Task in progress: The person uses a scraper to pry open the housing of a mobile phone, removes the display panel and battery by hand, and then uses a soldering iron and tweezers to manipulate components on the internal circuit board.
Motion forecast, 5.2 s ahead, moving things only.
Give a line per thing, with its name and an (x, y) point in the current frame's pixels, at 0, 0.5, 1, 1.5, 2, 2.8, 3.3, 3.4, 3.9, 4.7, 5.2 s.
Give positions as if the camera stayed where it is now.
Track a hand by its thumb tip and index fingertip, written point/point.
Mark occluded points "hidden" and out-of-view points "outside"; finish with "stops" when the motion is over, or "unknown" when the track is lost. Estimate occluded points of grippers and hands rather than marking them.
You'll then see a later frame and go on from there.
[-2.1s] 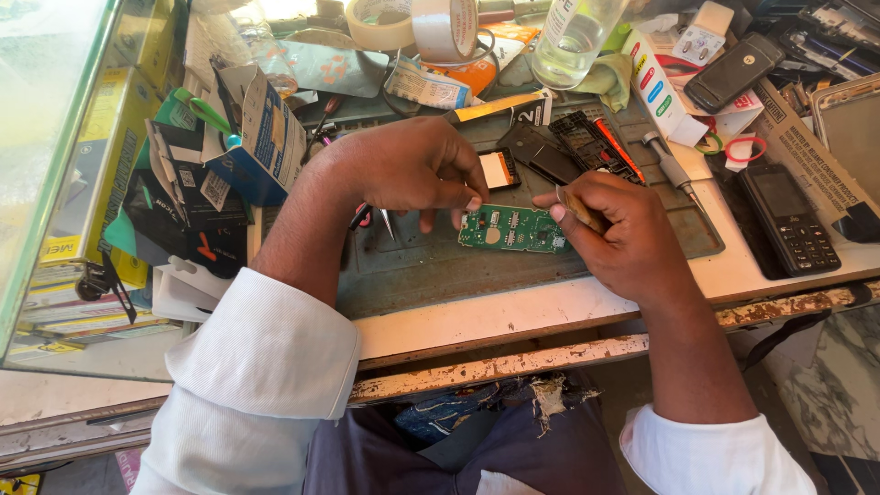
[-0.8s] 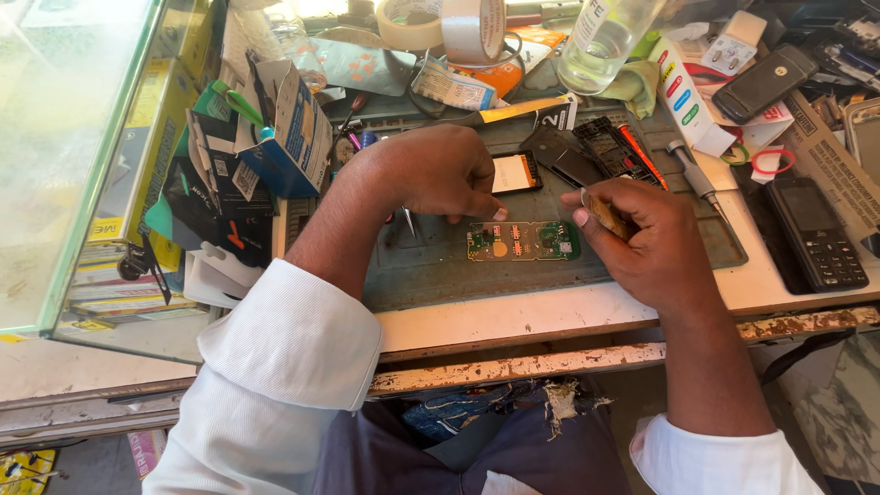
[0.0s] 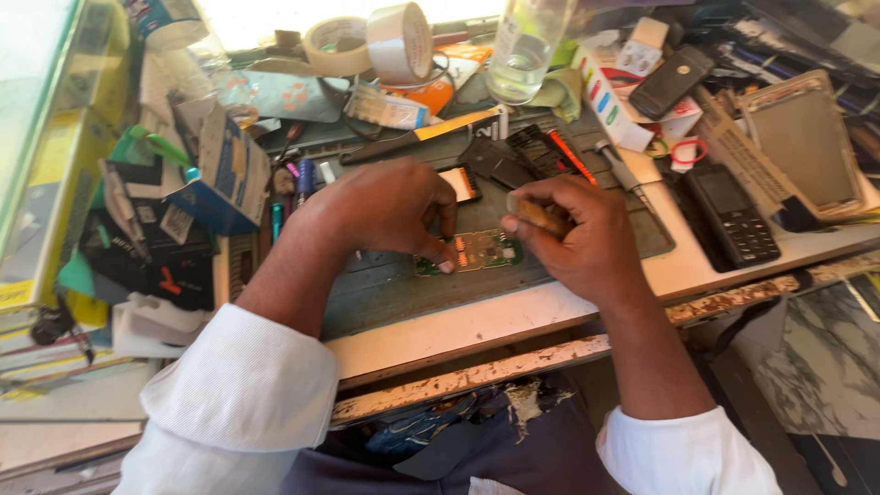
small worn tube with a thin tip: (539, 216) (532, 208) (536, 198) (538, 213) (624, 167) (602, 150) hidden hidden hidden hidden hidden
left hand: (445, 272)/(436, 236) (469, 241)/(456, 224) (478, 165)/(479, 157) (458, 199)/(457, 195) (428, 179)/(422, 167) (426, 236)/(434, 206) (427, 229)/(431, 208) (431, 227)/(435, 208) (442, 203)/(446, 194) (439, 216)/(441, 205) (423, 163)/(409, 153)
right hand: (506, 221)/(519, 200) (527, 214)/(527, 190) (515, 205)/(517, 169) (509, 208)/(514, 197) (616, 184)/(616, 144) (588, 154)/(600, 125) (469, 116)/(474, 107) (449, 138)/(453, 128) (463, 135)/(472, 131) (450, 147)/(463, 142) (464, 137)/(476, 135)

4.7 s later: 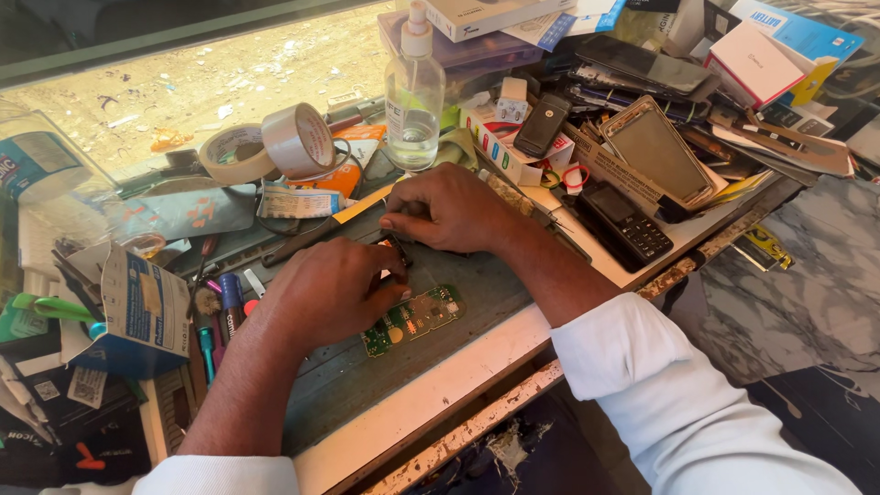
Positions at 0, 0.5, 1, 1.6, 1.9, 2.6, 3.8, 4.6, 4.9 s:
left hand: (396, 295)/(394, 283) (367, 251)/(351, 244) (360, 235)/(343, 224) (366, 238)/(346, 240) (365, 238)/(350, 236) (372, 247)/(359, 242) (390, 283)/(392, 270) stops
right hand: (387, 228)/(397, 219) (397, 216)/(408, 210) (400, 214)/(410, 207) stops

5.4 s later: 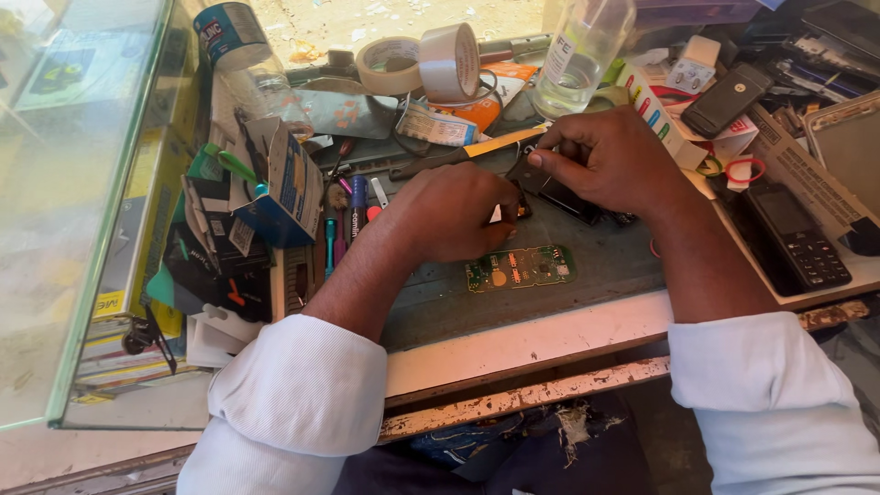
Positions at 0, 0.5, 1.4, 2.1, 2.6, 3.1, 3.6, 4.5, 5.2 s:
right hand: (538, 161)/(545, 154) (537, 160)/(544, 154) (538, 160)/(546, 154) (541, 151)/(552, 146) (714, 182)/(703, 195) outside/(833, 379) outside outside outside

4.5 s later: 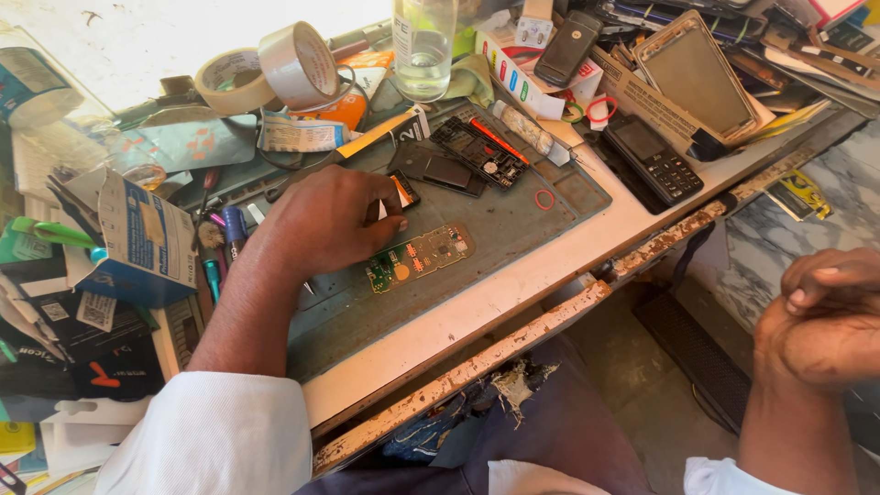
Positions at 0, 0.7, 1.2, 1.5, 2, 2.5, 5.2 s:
right hand: outside/(811, 294) (775, 283)/(785, 306) (784, 282)/(747, 282) (780, 272)/(751, 284) (773, 298)/(751, 289) (818, 321)/(795, 317) unknown

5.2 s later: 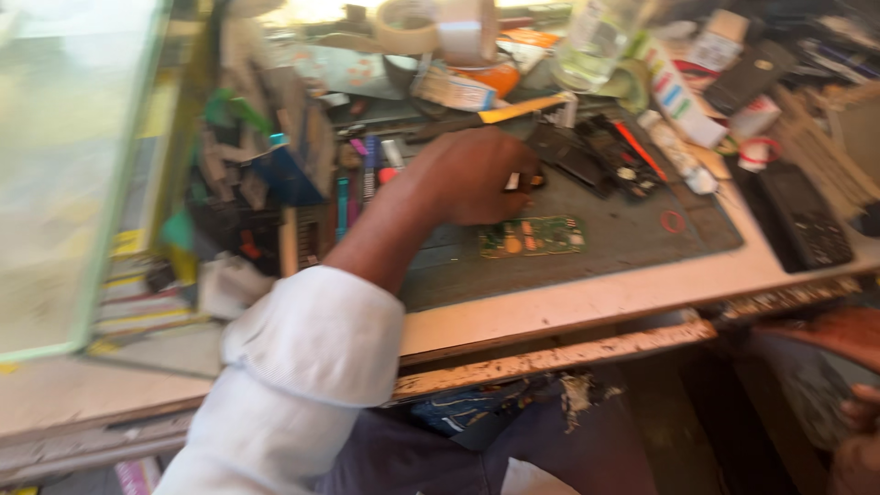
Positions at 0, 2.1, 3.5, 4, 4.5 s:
yellow soldering iron: hidden hidden outside (869, 239) (762, 190)
left hand: (521, 201)/(523, 187) (519, 207)/(516, 193) (512, 173)/(514, 162) (530, 175)/(533, 164) (543, 159)/(549, 146)

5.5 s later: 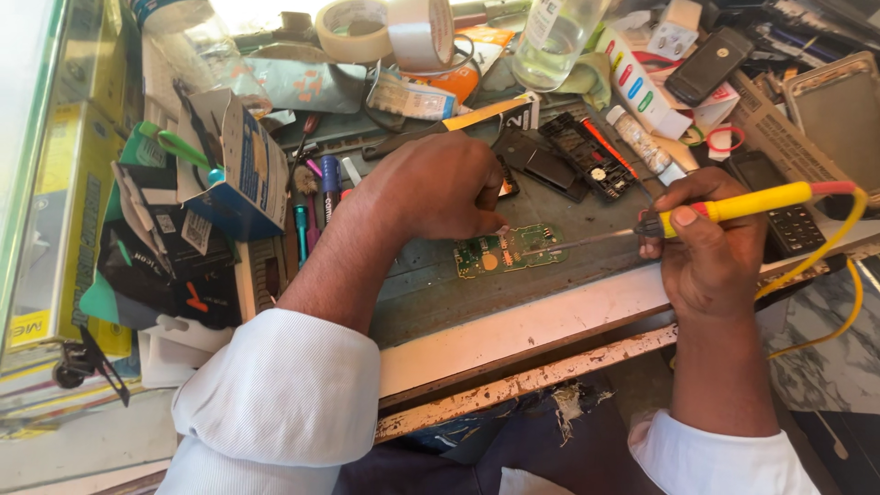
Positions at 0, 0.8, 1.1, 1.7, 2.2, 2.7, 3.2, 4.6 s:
green phone circuit board: (507, 252) (507, 252) (507, 252) (507, 252) (516, 251) (514, 252) (515, 251) (524, 216)
yellow soldering iron: (690, 217) (701, 218) (727, 219) (736, 224) (734, 221) (719, 213) stops
left hand: (494, 229)/(474, 213) (490, 235)/(473, 220) (488, 238)/(473, 222) (499, 239)/(487, 219) (510, 277)/(504, 232) (510, 279)/(505, 229) (510, 278)/(497, 230) (497, 232)/(498, 180)
right hand: (682, 210)/(673, 207) (691, 209)/(685, 210) (719, 206)/(714, 215) (731, 205)/(730, 220) (731, 205)/(733, 211) (715, 189)/(715, 206) stops

